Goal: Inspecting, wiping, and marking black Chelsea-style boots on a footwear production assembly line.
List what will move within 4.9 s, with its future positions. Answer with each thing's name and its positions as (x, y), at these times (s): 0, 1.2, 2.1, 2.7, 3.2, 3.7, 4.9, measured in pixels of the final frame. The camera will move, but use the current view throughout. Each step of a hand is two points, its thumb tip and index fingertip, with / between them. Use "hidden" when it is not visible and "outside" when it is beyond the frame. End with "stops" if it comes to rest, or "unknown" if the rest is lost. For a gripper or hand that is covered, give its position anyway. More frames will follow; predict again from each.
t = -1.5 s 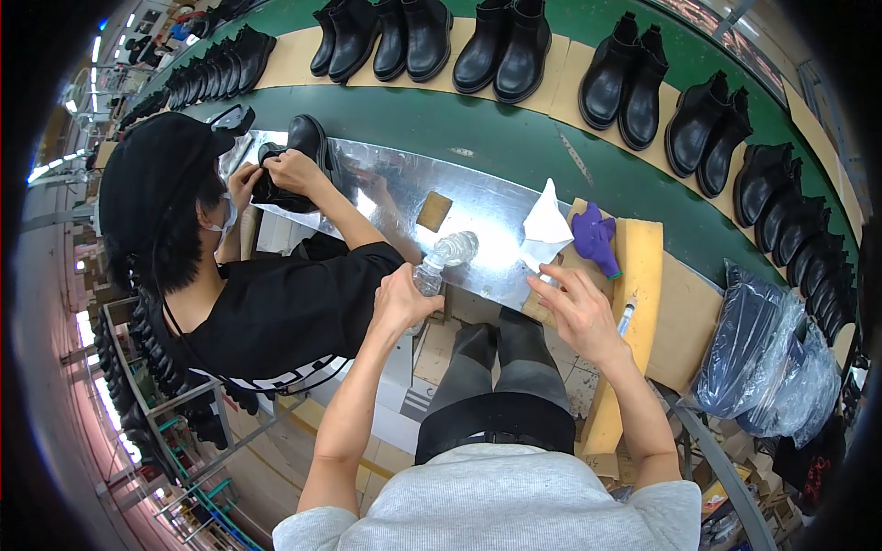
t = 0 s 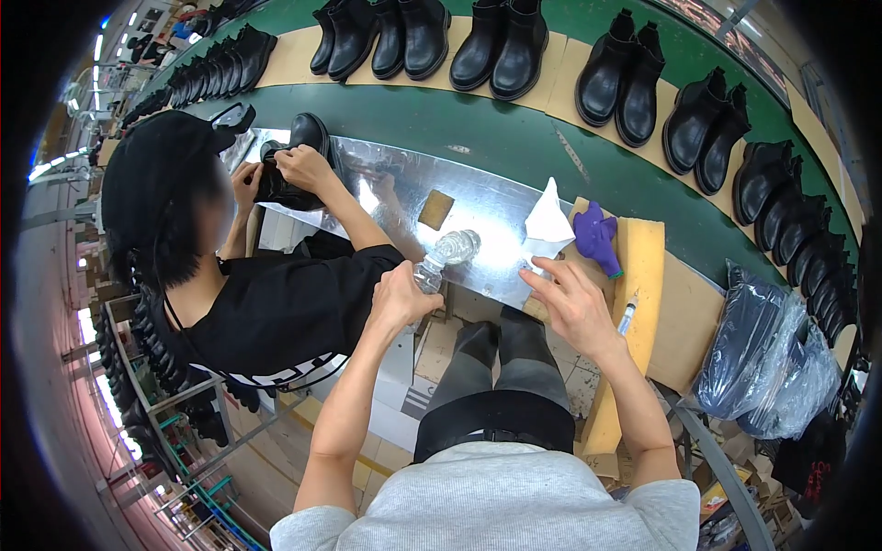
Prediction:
clear plastic water bottle: (431, 270) (443, 327) (494, 237) (481, 226) hidden hidden hidden
small clear bottle: (464, 244) (464, 244) (464, 244) (465, 300) (320, 426) (258, 433) (162, 248)
left hand: (436, 300)/(412, 287) (468, 345)/(477, 311) (503, 314)/(451, 283) (479, 318)/(461, 283) (349, 434)/(333, 406) (279, 443)/(274, 415) (169, 250)/(166, 240)
right hand: (542, 296)/(528, 272) (460, 300)/(470, 286) (501, 230)/(532, 221) (577, 291)/(585, 267) (312, 441)/(299, 430) (247, 440)/(241, 430) (155, 246)/(157, 238)

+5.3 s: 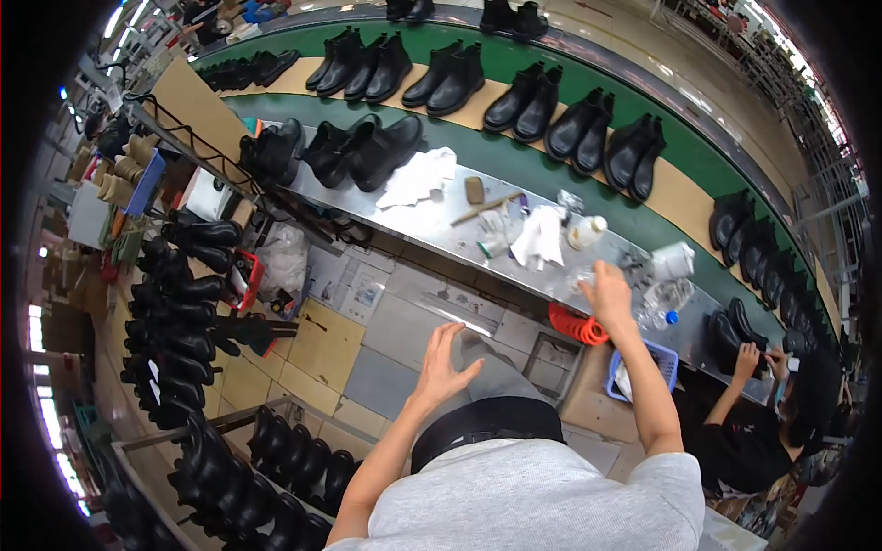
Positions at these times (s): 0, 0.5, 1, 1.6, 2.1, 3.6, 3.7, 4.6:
small clear bottle: (582, 280) (581, 257) stops
black Chelsea boot: (339, 147) (339, 147) (357, 166) (353, 158) (355, 146) (341, 139) (343, 142) (357, 165)
white cloth: (418, 178) (418, 178) (418, 178) (418, 178) (423, 158) (574, 276) (477, 214) (353, 151)
left hand: (481, 365)/(461, 323) (331, 237)/(327, 229) (330, 159)/(347, 179) (325, 147)/(333, 153) (321, 164)/(333, 164) (345, 142)/(351, 140) (343, 145)/(351, 143) (352, 163)/(361, 162)
right hand: (581, 289)/(596, 274) (482, 208)/(495, 196) (392, 146)/(414, 165) (482, 219)/(485, 225) (420, 172)/(431, 177) (606, 260)/(596, 255) (495, 186)/(487, 193) (360, 132)/(385, 121)

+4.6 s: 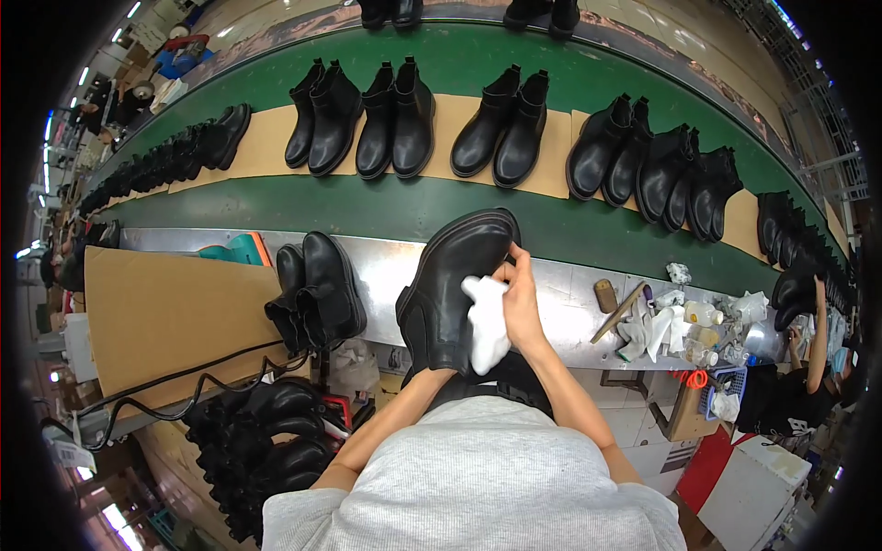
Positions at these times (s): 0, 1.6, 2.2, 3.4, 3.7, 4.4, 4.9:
black Chelsea boot: (449, 289) hidden (453, 283) (454, 266) (473, 255) (517, 251) (555, 232)
white cloth: (487, 321) (484, 319) (498, 295) (501, 295) (517, 268) (566, 268) (580, 309)
right hand: (478, 282)/(500, 246) (489, 290)/(511, 247) (507, 271)/(513, 241) (505, 267)/(517, 228) (525, 245)/(540, 221) (586, 267)/(606, 257) (671, 314)/(683, 308)

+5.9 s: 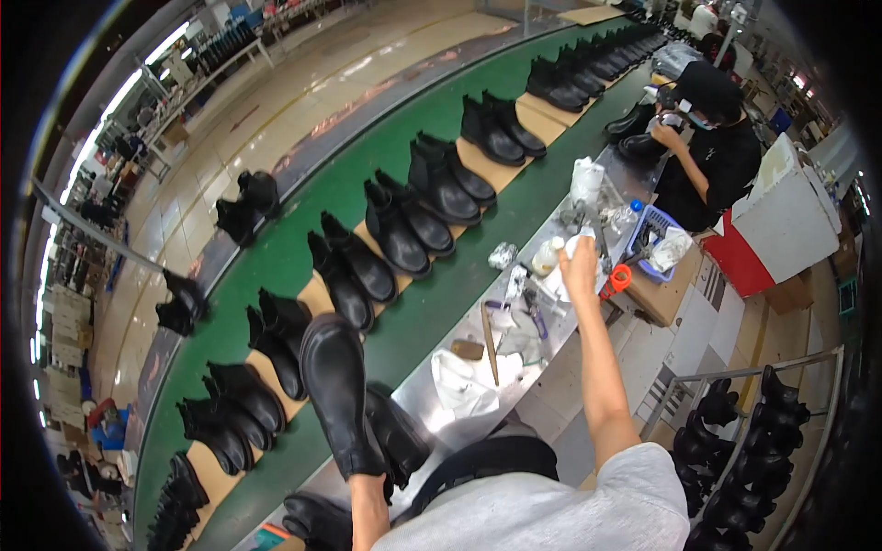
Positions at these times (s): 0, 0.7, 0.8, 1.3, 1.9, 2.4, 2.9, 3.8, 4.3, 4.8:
black Chelsea boot: (339, 393) (324, 405) (323, 410) (312, 431) (321, 453) (320, 455) (322, 447) (324, 450) (344, 457) (358, 468)
white cloth: (562, 275) (529, 290) (532, 279) (520, 261) (328, 443) (309, 420) (314, 408) (336, 459) (369, 345) (486, 355)
small cream-white bottle: (547, 256) (530, 247) (526, 240) (533, 250) (542, 263) stops
left hand: (348, 411)/(351, 396) (391, 321)/(390, 303) (392, 310)/(391, 293) (330, 393)/(326, 381) (324, 447)/(326, 436) (328, 444)/(323, 428) (328, 453)/(331, 447) (328, 458)/(328, 445) (346, 464)/(350, 456) (360, 495)/(362, 488)
right hand: (562, 254)/(576, 246) (549, 259)/(528, 251) (555, 247)/(553, 248) (512, 263)/(521, 254) (360, 440)/(345, 443) (349, 431)/(326, 428) (349, 424)/(331, 421) (356, 440)/(345, 438) (384, 364)/(391, 356) (425, 388)/(428, 374)

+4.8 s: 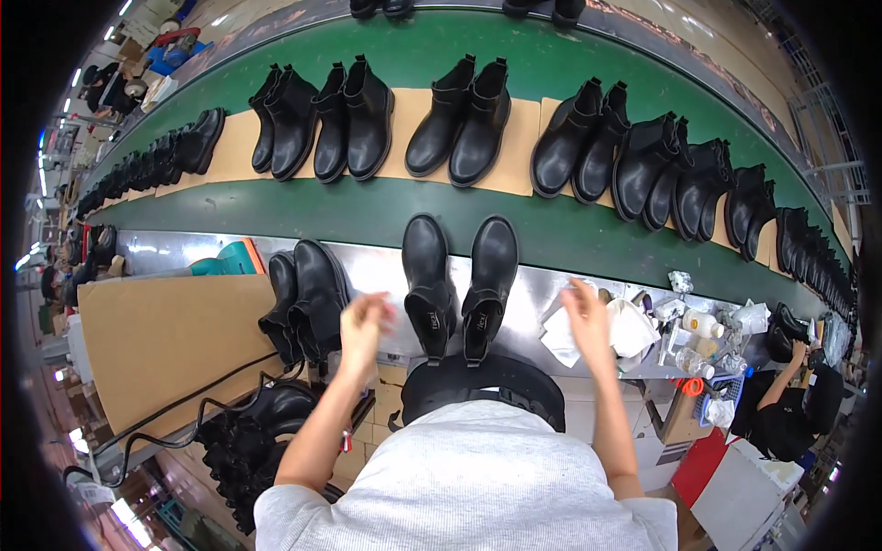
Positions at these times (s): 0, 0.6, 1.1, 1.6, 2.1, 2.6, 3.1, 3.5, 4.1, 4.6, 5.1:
black Chelsea boot: (429, 282) (480, 243) (472, 200) (441, 256) (448, 250) (433, 216) (447, 230) (452, 229) (460, 233) (421, 279) (417, 284)
black Chelsea boot: (489, 285) (537, 261) (531, 207) (516, 305) (511, 309) (511, 309) (511, 309) (511, 309) (511, 309) (511, 309) (524, 294)
purple and white marker pen: hidden hidden hidden hidden hidden hidden (549, 292) (558, 284) (569, 272) (627, 294) (656, 306)
left hand: (404, 309)/(408, 301) (461, 249)/(451, 242) (436, 209)/(468, 222) (410, 258)/(453, 265) (420, 251)/(453, 257) (404, 232)/(436, 233) (414, 243)/(453, 240) (419, 243)/(457, 241) (427, 241)/(459, 242) (391, 292)/(398, 293) (431, 261)/(408, 227)
right hand: (569, 295)/(576, 285) (552, 250)/(529, 248) (557, 224)/(540, 234) (535, 316)/(535, 302) (656, 331)/(656, 325) (673, 310)/(678, 312) (497, 290)/(505, 272) (507, 281)/(514, 270) (531, 272)/(541, 266) (640, 313)/(656, 311) (511, 273)/(534, 233)

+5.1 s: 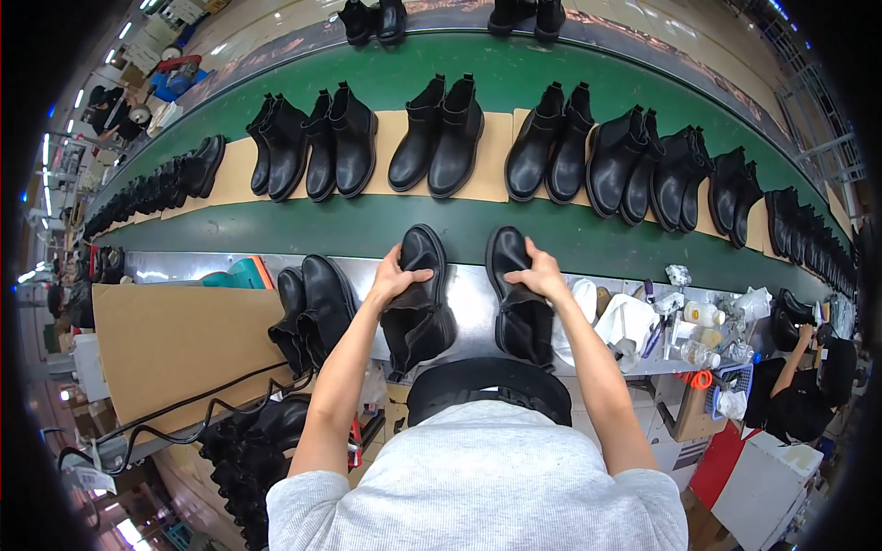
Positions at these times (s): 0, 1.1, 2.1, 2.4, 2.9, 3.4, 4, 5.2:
black Chelsea boot: (418, 296) (430, 296) (161, 122) (202, 154) (215, 160) stops
black Chelsea boot: (518, 293) (472, 290) (199, 103) (227, 149) stops
pair of black Chelsea boots: (278, 146) (278, 146) (278, 146) (278, 146) (275, 149) (279, 60) (451, 14) outside
pair of black Chelsea boots: (339, 142) (339, 142) (339, 142) (339, 142) (339, 142) (339, 142) (339, 142) (358, 150)
left hand: (429, 272)/(406, 243) (441, 274)/(407, 241) (180, 154)/(179, 153) (207, 169)/(199, 169) (279, 161)/(269, 146) (276, 76)/(270, 65) (454, 21)/outside (338, 181)/(343, 176)
right hand: (506, 278)/(526, 239) (473, 269)/(502, 250) (492, 296)/(503, 318) (493, 285)/(504, 317) (498, 288)/(510, 326) (488, 284)/(497, 323) (481, 304)/(483, 337) (511, 270)/(507, 277)

